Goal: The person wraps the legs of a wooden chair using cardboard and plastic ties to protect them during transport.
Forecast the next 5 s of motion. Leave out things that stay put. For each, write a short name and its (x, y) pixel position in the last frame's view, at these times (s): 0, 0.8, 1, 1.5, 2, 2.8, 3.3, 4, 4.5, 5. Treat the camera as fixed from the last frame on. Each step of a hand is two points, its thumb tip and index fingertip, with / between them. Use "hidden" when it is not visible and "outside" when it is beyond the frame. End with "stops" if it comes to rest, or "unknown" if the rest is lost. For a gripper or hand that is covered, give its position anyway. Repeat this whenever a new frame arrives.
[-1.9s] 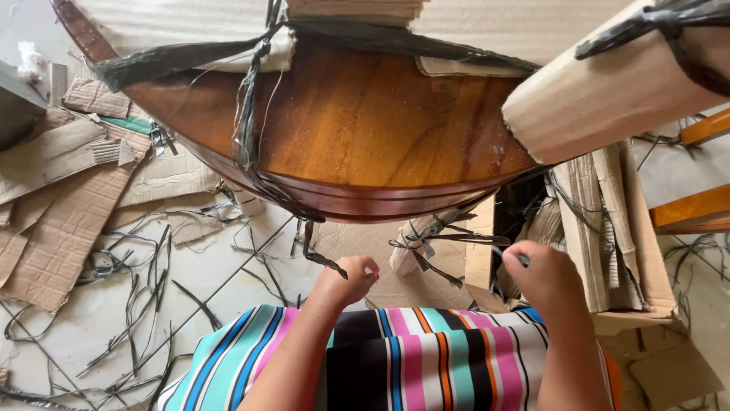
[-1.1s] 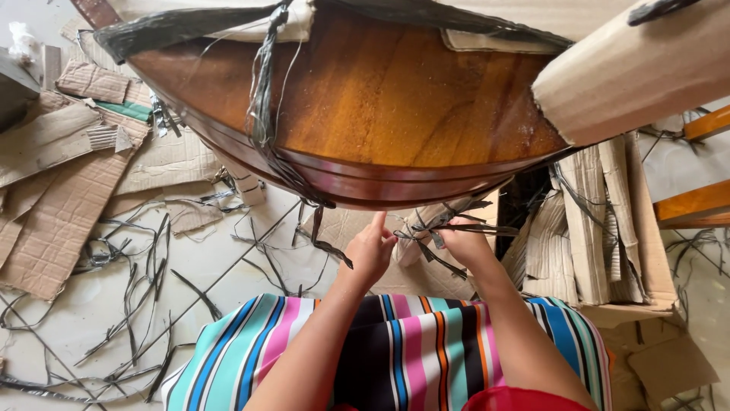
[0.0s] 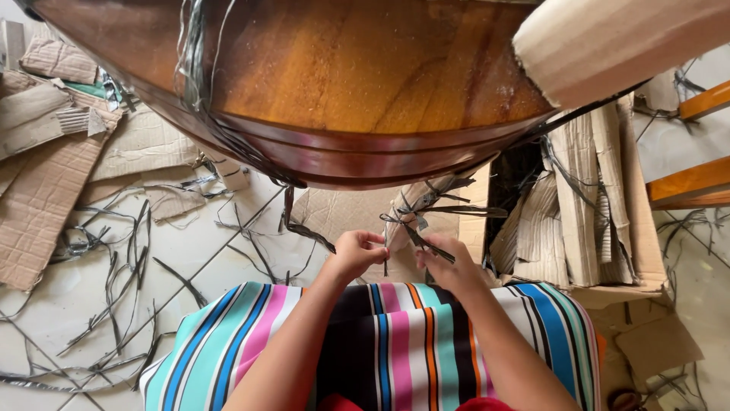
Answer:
left hand: (387, 254)/(385, 244) (394, 267)/(403, 261) (381, 255)/(386, 246) (390, 244)/(377, 231) (388, 248)/(382, 240) (387, 239)/(388, 237) (383, 228)/(383, 230) (378, 232)/(385, 234) (391, 223)/(386, 224) (390, 222)/(385, 224)
right hand: (419, 251)/(415, 261) (390, 250)/(402, 253) (385, 257)/(401, 257) (385, 250)/(401, 251) (393, 243)/(404, 240) (391, 244)/(400, 243) (398, 266)/(396, 260) (416, 254)/(418, 254) (412, 263)/(415, 259) (411, 267)/(408, 261)

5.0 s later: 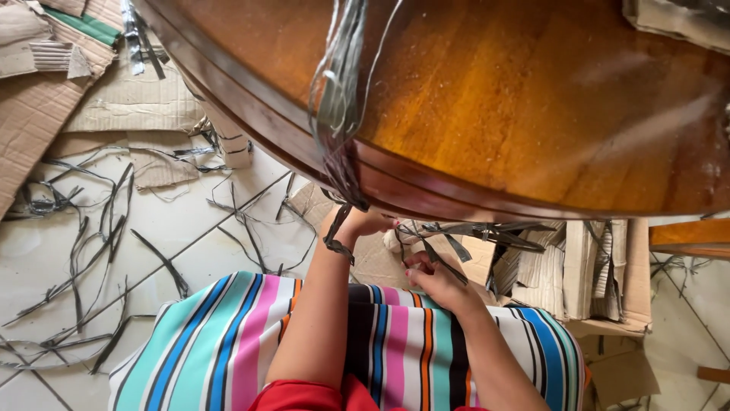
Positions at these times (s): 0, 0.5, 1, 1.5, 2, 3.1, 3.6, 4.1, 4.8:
left hand: (395, 226)/(389, 227) (400, 236)/(399, 230) (387, 233)/(385, 226) (404, 235)/(397, 223) (390, 215)/(390, 219) (397, 242)/(394, 238) stops
right hand: (409, 275)/(405, 267) (404, 276)/(398, 265) (394, 280)/(389, 278) (407, 272)/(403, 263) (425, 277)/(415, 271) (420, 280)/(412, 272) (382, 280)/(378, 280) (398, 244)/(401, 245) (397, 248)/(403, 245)

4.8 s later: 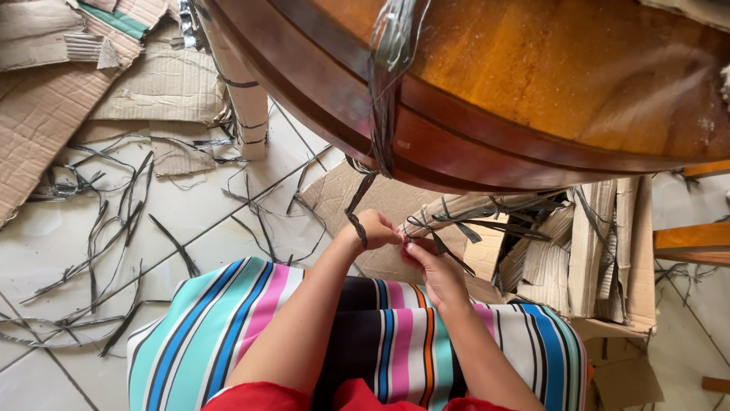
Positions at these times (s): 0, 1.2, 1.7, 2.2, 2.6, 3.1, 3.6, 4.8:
wooden chair with cardboard-covered seat: (485, 74) (485, 74) (485, 74) (485, 74) (485, 74) outside outside outside
left hand: (405, 239)/(398, 235) (402, 237)/(407, 238) (401, 240)/(402, 239) (395, 230)/(390, 229) (386, 272)/(382, 227) (422, 225)/(424, 200) (351, 223)/(340, 224) (372, 190)/(318, 169)
right hand: (404, 244)/(410, 241) (405, 245)/(424, 243) (405, 243)/(423, 245) (420, 244)/(439, 253) (407, 243)/(436, 216) (422, 218)/(415, 217) (363, 237)/(357, 228) (628, 107)/(566, 61)

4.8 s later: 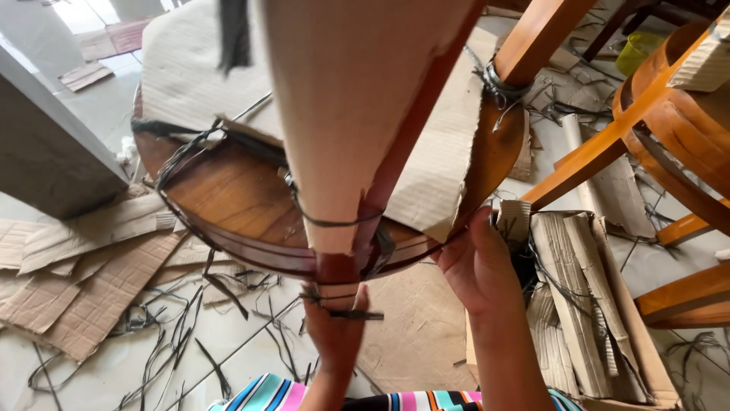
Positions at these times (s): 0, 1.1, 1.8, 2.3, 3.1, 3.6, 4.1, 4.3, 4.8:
wooden chair with cardboard-covered seat: (342, 154) (347, 131) (375, 135) (357, 167) (337, 151) (323, 161) (313, 172) (320, 170) (392, 169)
left hand: (364, 288)/(324, 278) (303, 277)/(282, 279) (367, 320)/(295, 311) (437, 279)/(444, 274) (308, 295)/(334, 272) (266, 315)/(283, 324) (387, 312)/(365, 335) (385, 312)/(372, 331) (383, 337)/(365, 335)
right hand: (483, 213)/(453, 192) (414, 230)/(386, 231) (423, 301)/(413, 290) (451, 283)/(448, 277) (375, 334)/(388, 316) (356, 345)/(366, 313) (487, 224)/(471, 228) (478, 229)/(464, 214) (510, 296)/(494, 268)

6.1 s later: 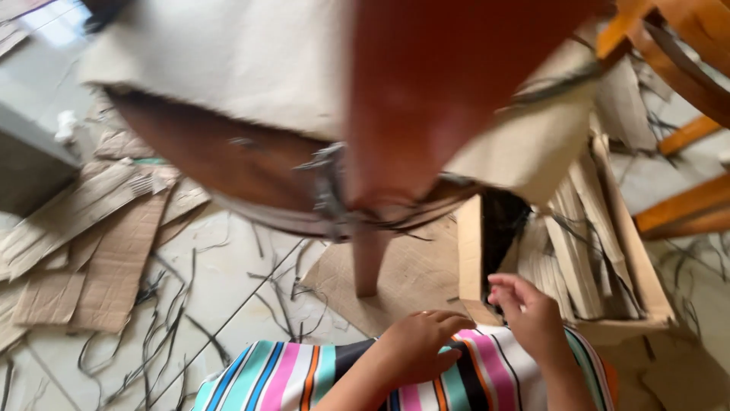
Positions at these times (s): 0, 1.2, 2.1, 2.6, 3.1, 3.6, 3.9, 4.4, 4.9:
folded corrugated cardboard strip: hidden (552, 194) (527, 206) (569, 170) (495, 306) (413, 277) (451, 281) (520, 269) (469, 311)
left hand: (454, 352)/(473, 326) (499, 313)/(500, 317) (479, 334)/(488, 327) (466, 331)/(493, 321) (436, 381)/(419, 291) (426, 296)/(416, 285) (422, 317)/(440, 316) (427, 311)/(417, 271) (433, 341)/(433, 318)
right hand: (500, 290)/(491, 281) (529, 239)/(561, 207) (522, 240)/(524, 250) (592, 236)/(590, 230) (561, 311)/(533, 286) (434, 278)/(435, 256) (451, 314)/(472, 242) (480, 281)/(488, 277) (454, 310)/(447, 290)

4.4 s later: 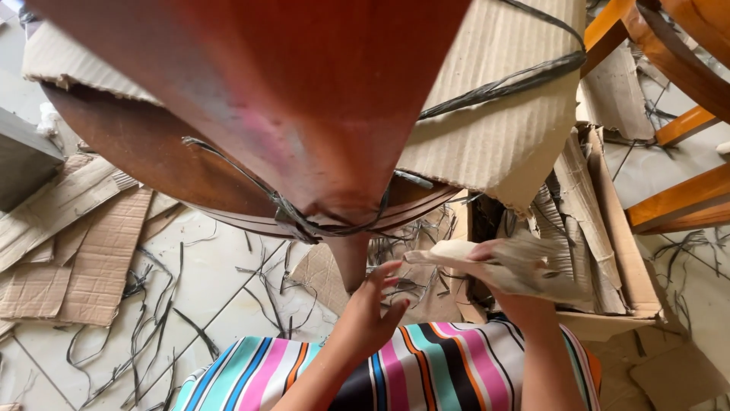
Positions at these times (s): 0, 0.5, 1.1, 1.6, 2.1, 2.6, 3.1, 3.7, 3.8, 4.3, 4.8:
folded corrugated cardboard strip: (496, 265) (450, 305) (379, 331) (370, 273) (351, 268) (332, 268) (338, 269) (342, 268) (355, 269) (355, 282) (347, 254)
black plastic tie: hidden hidden hidden hidden hidden (427, 282) (442, 270) (415, 274) (405, 281) (408, 295) (418, 269)
left hand: (404, 306)/(396, 266) (416, 335)/(417, 312) (317, 380)/(312, 298) (338, 276)/(340, 267) (345, 268)/(331, 260) (351, 276)/(300, 227) (355, 294)/(286, 232) (351, 272)/(333, 253) (358, 277)/(348, 260) (359, 287)/(333, 284) (353, 257)/(313, 245)
right hand: (456, 276)/(464, 272) (433, 305)/(427, 285) (368, 338)/(366, 313) (377, 283)/(384, 268) (394, 308)/(400, 304) (414, 292)/(418, 289) (451, 276)/(446, 280) (410, 284)/(412, 260) (398, 280)/(405, 246) (398, 272)/(402, 271) (416, 258)/(425, 255)

